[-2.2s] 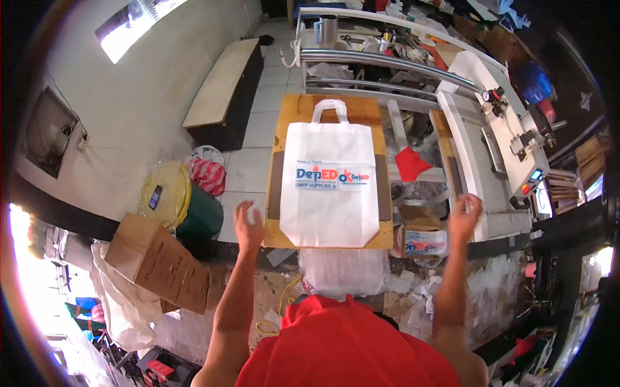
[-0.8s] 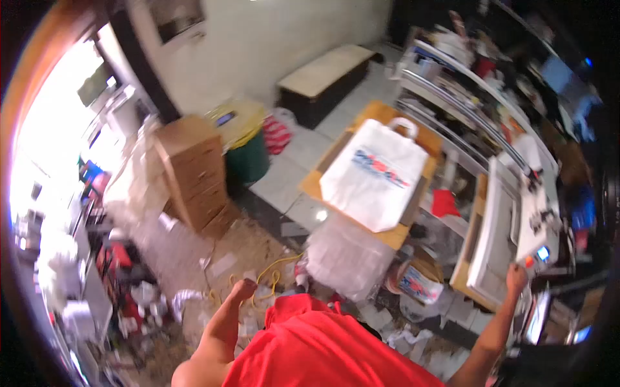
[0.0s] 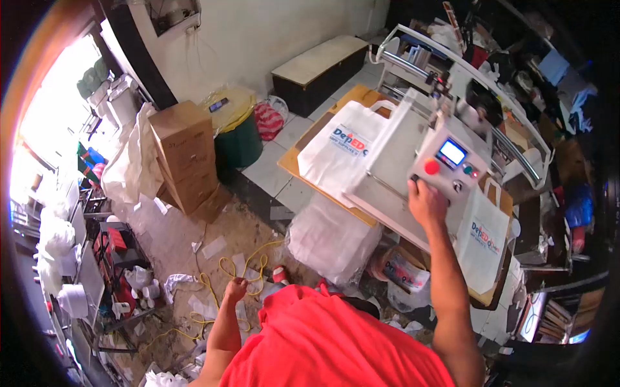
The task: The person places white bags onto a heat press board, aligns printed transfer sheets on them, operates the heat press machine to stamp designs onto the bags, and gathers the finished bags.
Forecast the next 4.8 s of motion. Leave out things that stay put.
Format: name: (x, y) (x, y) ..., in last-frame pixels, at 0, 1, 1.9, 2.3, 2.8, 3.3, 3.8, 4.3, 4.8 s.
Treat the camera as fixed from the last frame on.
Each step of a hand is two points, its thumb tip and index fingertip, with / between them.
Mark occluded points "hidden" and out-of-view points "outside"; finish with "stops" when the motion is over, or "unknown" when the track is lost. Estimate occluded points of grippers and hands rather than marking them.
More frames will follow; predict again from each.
heat press head with control panel: (426, 164) (391, 129) stops
white tote bag: (329, 240) (329, 240) (329, 240) (328, 242) (344, 319) (404, 356) (559, 278) (494, 246) (491, 243)
left hand: (246, 280)/(245, 281) (227, 297)/(229, 301) (254, 362)/(252, 362) (272, 374)/(268, 373) (284, 360)/(287, 356) (371, 337)/(374, 328) (532, 277)/(543, 264) (481, 223)/(483, 210) (485, 253)/(489, 236)
right hand: (410, 180)/(417, 188) (353, 255)/(355, 249) (349, 245)/(363, 248) (355, 252)/(361, 252) (374, 311)/(373, 297) (452, 328)/(449, 317) (552, 308)/(560, 300) (506, 255)/(511, 245) (486, 251)/(493, 240)

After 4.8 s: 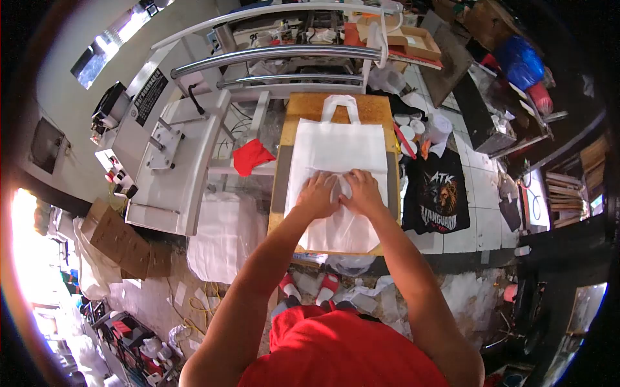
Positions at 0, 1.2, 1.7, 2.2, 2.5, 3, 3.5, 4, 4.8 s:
white tote bag: (337, 182) (335, 187) (374, 201) (342, 186) (339, 186) stops
left hand: (337, 198)/(334, 174) (346, 210)/(333, 183) (306, 191)/(321, 163) (301, 185)/(294, 175) (298, 183)/(289, 168) (293, 175)/(284, 154) (327, 188)/(325, 167) (330, 189)/(328, 168) (338, 195)/(335, 172)
right hand: (342, 194)/(347, 174) (375, 162)/(377, 162) (433, 183)/(435, 153) (372, 185)/(378, 167) (357, 192)/(364, 170) (338, 190)/(351, 167) (337, 190)/(349, 167) (339, 184)/(347, 167) (325, 117)/(331, 118)

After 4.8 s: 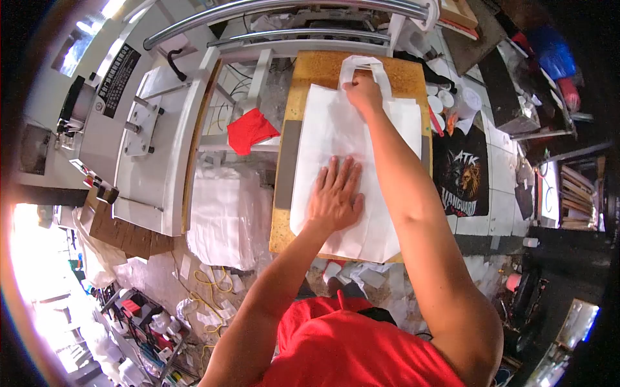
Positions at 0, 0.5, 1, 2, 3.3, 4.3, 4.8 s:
left hand: (358, 192)/(355, 162) (361, 192)/(362, 163) (363, 194)/(363, 163) (349, 185)/(353, 156) (340, 220)/(328, 158) (251, 242)/(236, 227) (292, 251)/(290, 247)
right hand: (343, 84)/(350, 85) (345, 82)/(350, 78) (378, 172)/(374, 156) (382, 181)/(383, 161) (391, 207)/(394, 167) (370, 187)/(378, 157) (346, 188)/(353, 159)

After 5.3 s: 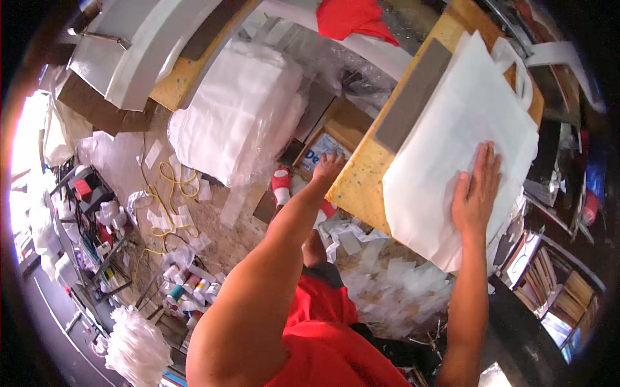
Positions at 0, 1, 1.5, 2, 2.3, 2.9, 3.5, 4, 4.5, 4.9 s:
DepED printed transfer sheet: (325, 157) (332, 233) (464, 146) (464, 141) (463, 142) (459, 137) (453, 133) stops
left hand: (340, 168)/(345, 155) (368, 230)/(379, 218) (506, 147)/(508, 144) (502, 149)/(508, 144) (502, 153)/(514, 145) (476, 144)/(493, 130) (471, 134)/(483, 114) (470, 131)/(481, 109) unknown
right hand: (463, 170)/(484, 143) (471, 178)/(498, 153) (469, 187)/(477, 176) (497, 196)/(506, 185) (501, 178)/(512, 167) (499, 184)/(511, 169) (502, 185)/(513, 172) (504, 197)/(517, 185) stops

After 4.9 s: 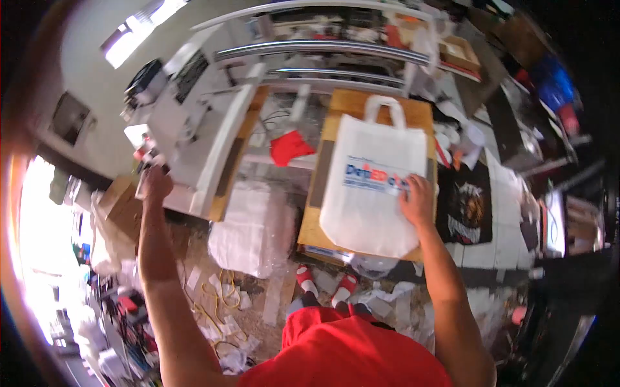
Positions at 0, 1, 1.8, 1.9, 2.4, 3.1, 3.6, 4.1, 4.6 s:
heat press head with control panel: (184, 131) (293, 146) (388, 149) stops
white tote bag: (247, 230) (247, 230) (247, 230) (247, 230) (247, 230) (247, 230) (217, 239) (211, 270) (240, 330)
left hand: (165, 173)/(163, 169) (301, 209)/(291, 201) (325, 263)/(330, 258) (299, 278)/(302, 275) (241, 319)/(239, 317) (216, 227)/(211, 225) (212, 229)/(205, 228) (208, 275)/(215, 275) (220, 304)/(223, 297)
right hand: (406, 190)/(410, 177) (407, 192)/(410, 181) (425, 302)/(429, 303) (406, 322)/(409, 320) (376, 287)/(378, 289) (322, 309)/(327, 310) (309, 312)/(313, 315) (275, 278)/(278, 279) (276, 329)/(283, 319)

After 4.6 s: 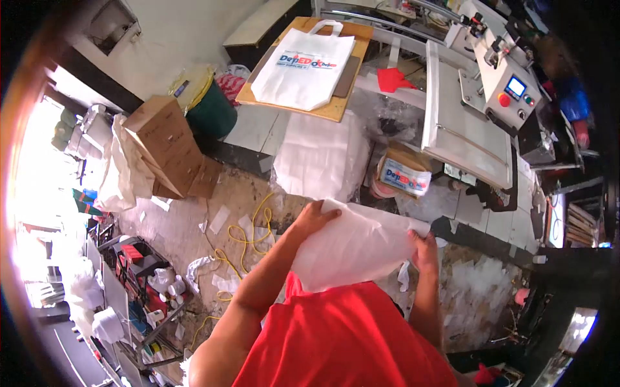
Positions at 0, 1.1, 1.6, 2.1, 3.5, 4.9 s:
white tote bag: (354, 244) (297, 125) (297, 65) (308, 74) (308, 76) (302, 79)
left hand: (338, 209)/(332, 205) (247, 102)/(248, 81) (256, 47)/(258, 33) (280, 57)/(279, 42) (292, 73)/(302, 55) (236, 215)/(234, 212)
right hand: (408, 231)/(410, 222) (346, 104)/(354, 93) (325, 43)/(333, 29) (329, 63)/(339, 49) (302, 69)/(308, 55) (396, 188)/(399, 188)

